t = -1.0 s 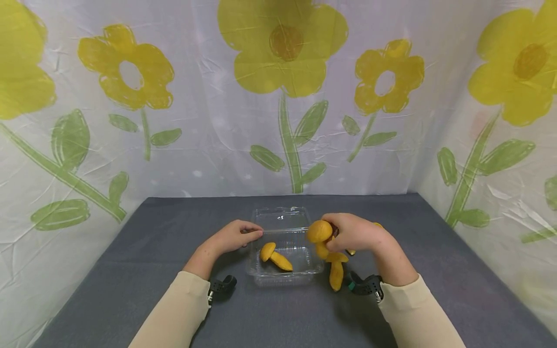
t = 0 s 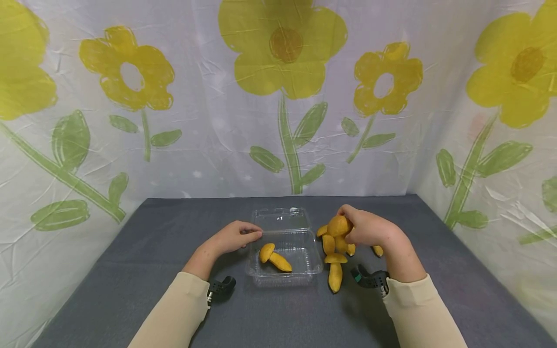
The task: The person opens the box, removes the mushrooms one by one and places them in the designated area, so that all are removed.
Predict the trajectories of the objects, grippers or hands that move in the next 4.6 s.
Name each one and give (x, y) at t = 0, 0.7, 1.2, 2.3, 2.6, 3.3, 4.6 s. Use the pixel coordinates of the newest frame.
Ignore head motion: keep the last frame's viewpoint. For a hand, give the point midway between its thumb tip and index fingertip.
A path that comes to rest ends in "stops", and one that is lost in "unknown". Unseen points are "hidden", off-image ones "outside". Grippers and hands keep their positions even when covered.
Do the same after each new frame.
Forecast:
yellow toy mushroom: (339, 233) (348, 240) (350, 245) (354, 254) (356, 255) (349, 263) (346, 262)
right hand: (336, 232) (341, 239) (345, 243) (348, 253) (351, 255) (347, 254) (314, 241)

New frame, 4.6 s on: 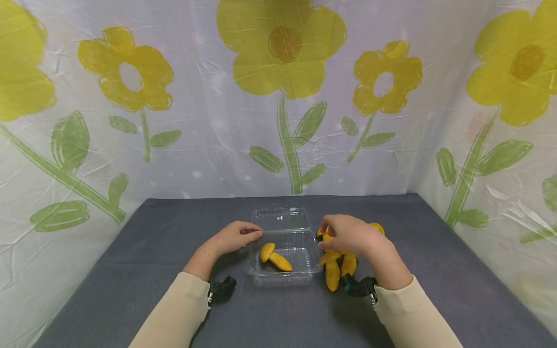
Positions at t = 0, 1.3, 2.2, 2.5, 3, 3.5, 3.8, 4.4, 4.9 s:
yellow toy mushroom: (276, 258) (276, 258) (279, 260) (280, 257) (287, 244) (297, 232) (302, 232) (318, 233) (333, 233)
right hand: (314, 241) (270, 261) (273, 265) (273, 257) (280, 243) (291, 234) (297, 233) (313, 235) (328, 233)

